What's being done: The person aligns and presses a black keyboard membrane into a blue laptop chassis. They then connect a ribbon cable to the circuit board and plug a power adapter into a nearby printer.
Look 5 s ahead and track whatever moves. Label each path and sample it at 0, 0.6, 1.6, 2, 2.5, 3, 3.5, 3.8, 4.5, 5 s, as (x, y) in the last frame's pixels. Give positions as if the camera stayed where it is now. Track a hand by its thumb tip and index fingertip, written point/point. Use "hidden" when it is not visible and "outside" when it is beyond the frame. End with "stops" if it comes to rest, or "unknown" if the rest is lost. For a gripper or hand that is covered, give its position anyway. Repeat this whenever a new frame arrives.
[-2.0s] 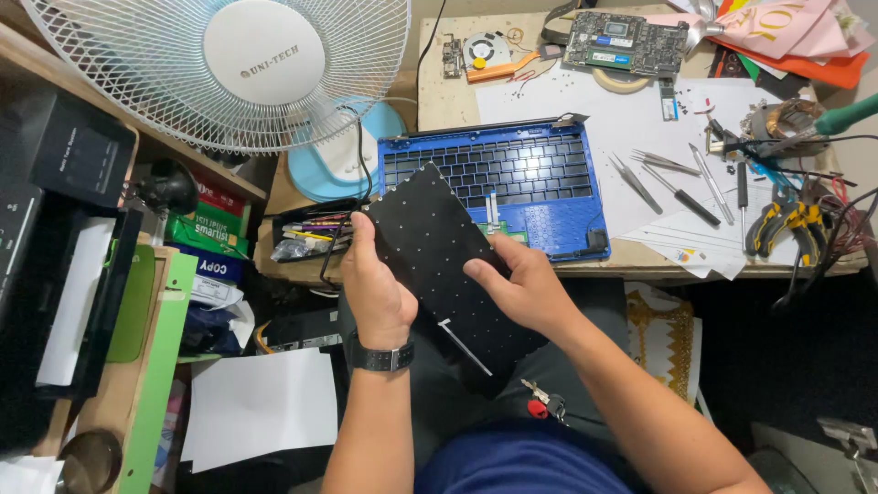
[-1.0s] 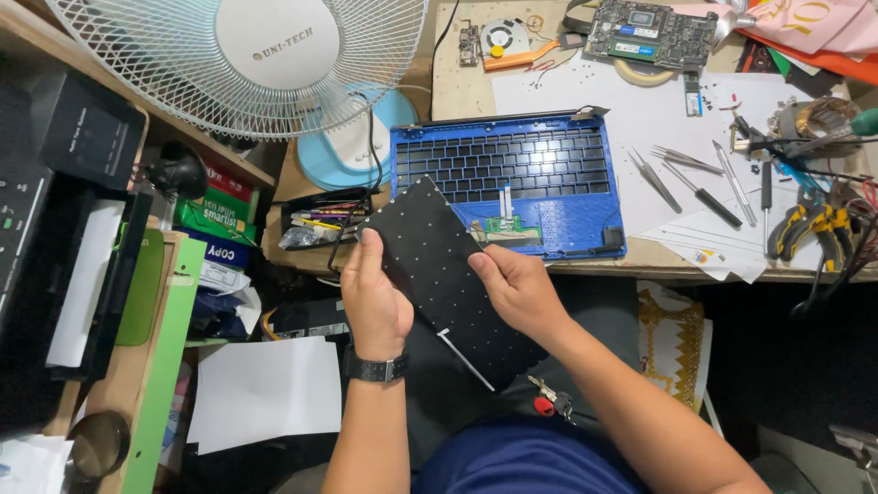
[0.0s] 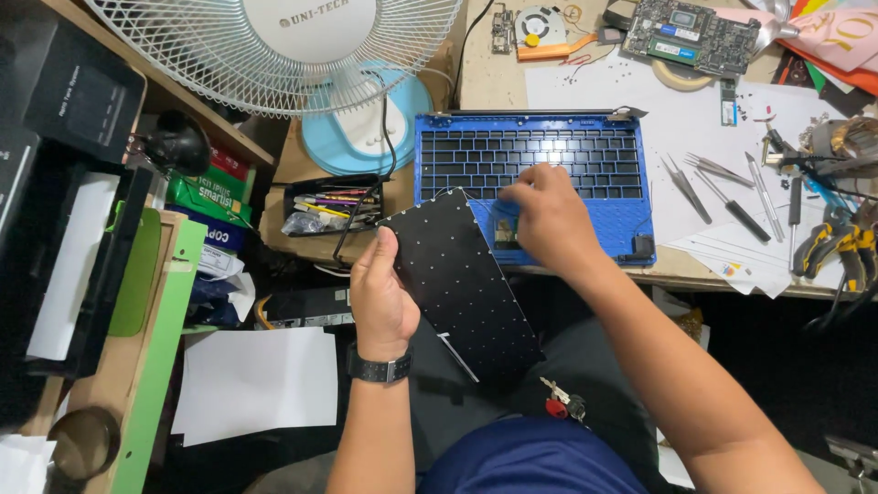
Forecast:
black laptop keyboard: (458, 287) (462, 285) (461, 280) (484, 260) (529, 184) (530, 179) (573, 91) (519, 85) (511, 214) (509, 216)
left hand: (381, 231)/(406, 224) (383, 230)/(403, 224) (364, 214)/(398, 208) (439, 201)/(440, 180) (495, 205)/(508, 205) (500, 199)/(517, 196) (569, 145)/(570, 145) (537, 138)/(546, 122) (476, 173)/(488, 153) (467, 176)/(489, 167)
right hand: (528, 207)/(505, 198) (553, 198)/(534, 171) (491, 284)/(481, 264) (530, 249)/(510, 244) (574, 171)/(553, 171) (577, 175)/(555, 167) (660, 109)/(639, 78) (632, 161)/(617, 137) (626, 230)/(612, 204) (621, 236)/(609, 206)

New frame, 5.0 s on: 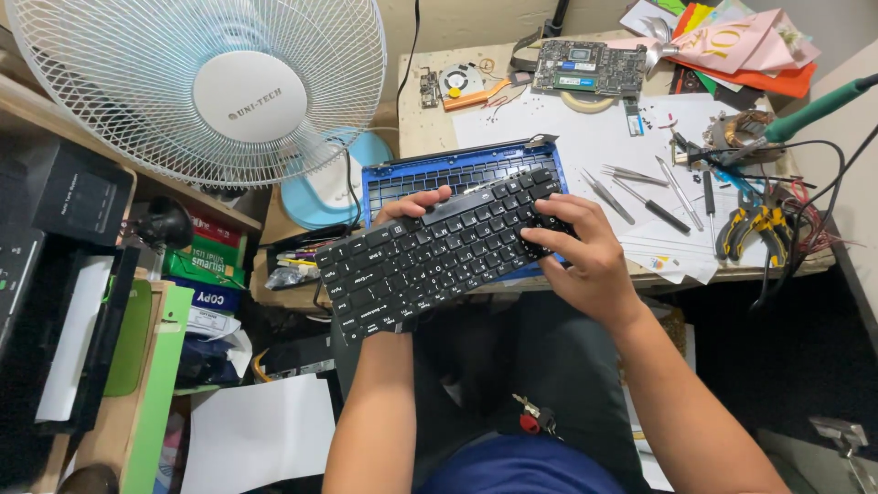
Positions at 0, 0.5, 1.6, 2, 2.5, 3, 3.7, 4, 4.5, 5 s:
black laptop keyboard: (442, 252) (435, 176) (510, 181) (512, 183) (518, 185) (515, 187) (477, 203) (476, 202) (466, 208) (467, 213)
left hand: (396, 224)/(416, 213) (428, 206)/(429, 195) (454, 240)/(454, 227) (476, 234)/(458, 226) (466, 230)/(451, 214) (465, 250)/(464, 246) (472, 282)/(470, 273) (471, 274)/(470, 265) (493, 273)/(486, 254) (371, 254)/(368, 242)
right hand: (548, 256)/(527, 232) (543, 171)/(549, 140) (550, 158)/(543, 149) (553, 163)/(546, 152) (561, 166)/(555, 154) (550, 164)/(543, 155) (497, 173)/(488, 163) (496, 171)/(488, 162) (467, 186)/(476, 171) (464, 197)/(475, 186)

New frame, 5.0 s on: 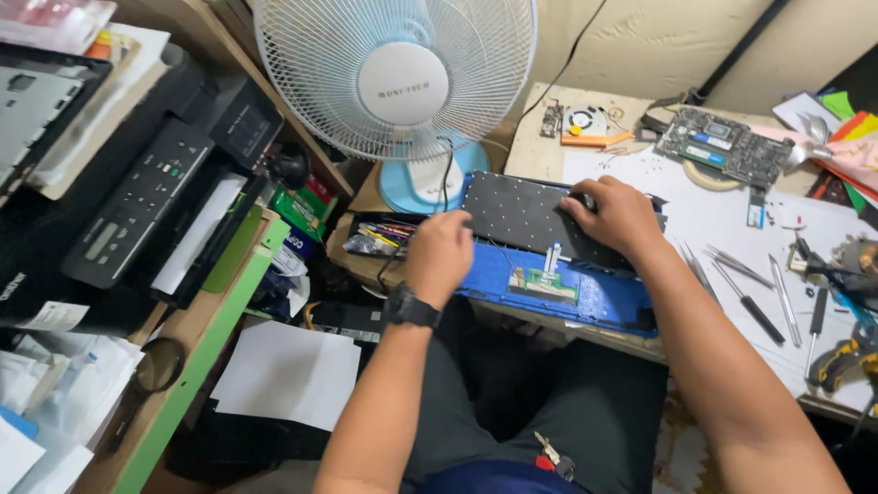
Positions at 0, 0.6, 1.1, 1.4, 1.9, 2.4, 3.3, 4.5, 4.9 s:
left hand: (467, 229)/(467, 218) (461, 240)/(459, 231) (469, 226)/(468, 215) (462, 229)/(459, 215) (447, 239)/(445, 235) (450, 236)/(447, 233) (455, 232)/(451, 229) (458, 217)/(455, 221) (468, 227)/(467, 219)

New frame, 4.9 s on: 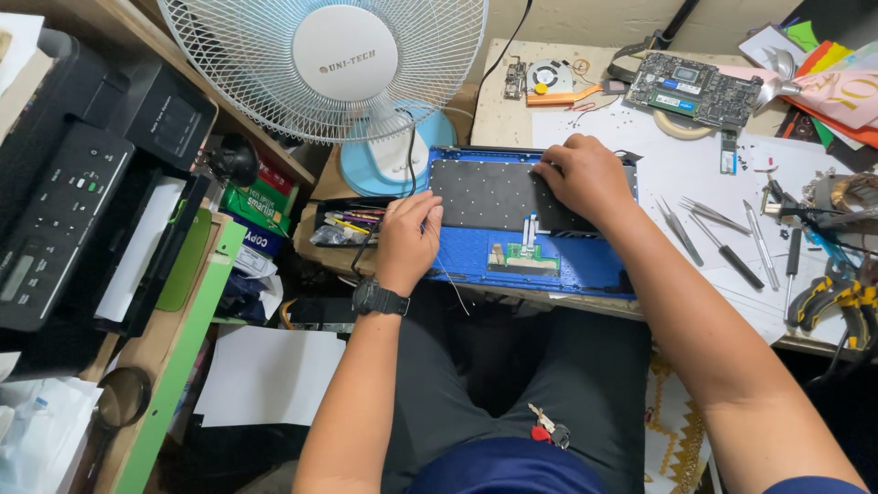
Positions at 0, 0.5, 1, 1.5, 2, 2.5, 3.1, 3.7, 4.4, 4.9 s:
black laptop keyboard: (531, 196) (530, 198) (528, 199) (534, 197) (537, 190) (536, 188) (522, 200) (523, 211) (523, 203) (556, 267)
blue laptop chassis: (530, 221) (530, 221) (530, 221) (530, 221) (530, 221) (530, 221) (522, 223) (530, 235) (527, 221) (554, 283)
left hand: (439, 208)/(438, 200) (451, 213)/(449, 196) (473, 220)/(461, 190) (486, 229)/(486, 194) (491, 222)/(489, 190) (508, 228)/(509, 201) (447, 190)/(440, 170) (438, 193)/(440, 200) (412, 182)/(422, 195) (456, 230)/(464, 228)
right hand: (539, 168)/(547, 165) (528, 201)/(523, 185) (526, 204)/(516, 184) (621, 226)/(610, 198) (659, 242)/(657, 215) (649, 236)/(638, 215) (626, 197)/(612, 178) (606, 193)/(614, 177) (624, 170)/(642, 141) (666, 250)/(693, 218)

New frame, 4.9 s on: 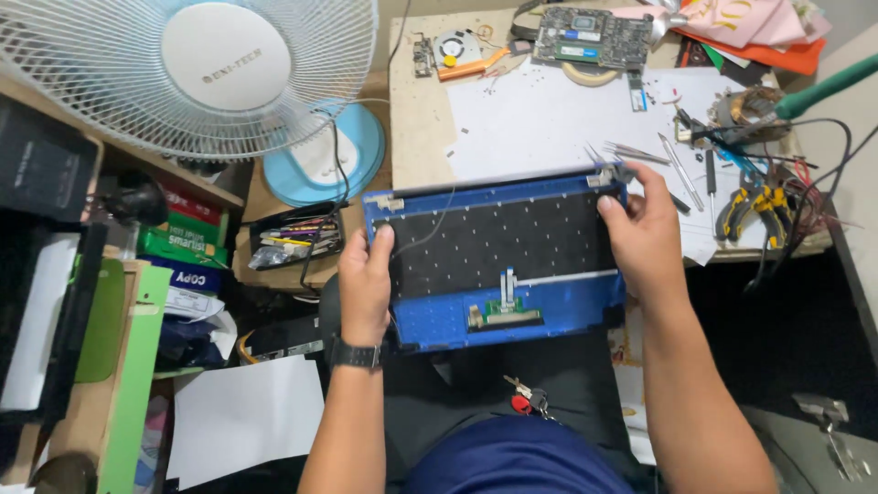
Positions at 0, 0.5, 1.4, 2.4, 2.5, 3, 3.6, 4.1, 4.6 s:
black laptop keyboard: (498, 246) (521, 300) (520, 309) stops
blue laptop chassis: (501, 262) (524, 315) (528, 321) stops
left hand: (387, 230)/(395, 225) (425, 280)/(425, 275) (423, 294)/(426, 282) (422, 291)/(429, 287) (416, 295)/(426, 285) (421, 298)/(427, 291) stops
right hand: (602, 204)/(622, 165) (617, 262)/(633, 228) (437, 289)/(434, 263) (432, 295)/(434, 266) (435, 296)/(434, 267) (437, 294)/(437, 271) stops

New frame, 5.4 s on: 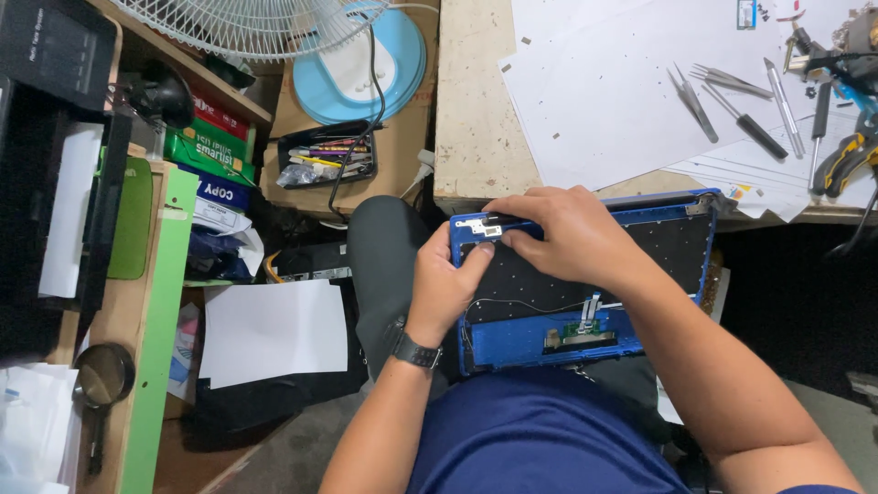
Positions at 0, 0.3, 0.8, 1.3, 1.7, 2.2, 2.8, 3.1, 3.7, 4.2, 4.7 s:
black laptop keyboard: (582, 269) (581, 269) (577, 267) (573, 268) (574, 268) (571, 265) (571, 266) (570, 268) (551, 265) (547, 267) (545, 261)
blue laptop chassis: (582, 283) (581, 283) (577, 281) (572, 280) (572, 280) (569, 279) (568, 282) (567, 283) (546, 280) (543, 283) (544, 276)
left hand: (488, 244)/(486, 231) (489, 241)/(486, 226) (498, 235)/(483, 221) (494, 234)/(478, 227) (494, 235)/(479, 228) (491, 234)/(478, 226) (489, 232)/(474, 225) (486, 232)/(472, 223) (467, 227)/(458, 212) (456, 230)/(426, 190) (525, 232)/(536, 202)
right hand: (507, 239)/(489, 208) (508, 239)/(487, 207) (528, 234)/(504, 203) (548, 234)/(512, 199) (544, 235)/(515, 201) (562, 232)/(517, 200) (596, 227)/(558, 195) (592, 228)/(559, 197) (597, 226)/(560, 191) (586, 230)/(555, 195) (586, 227)/(556, 191)

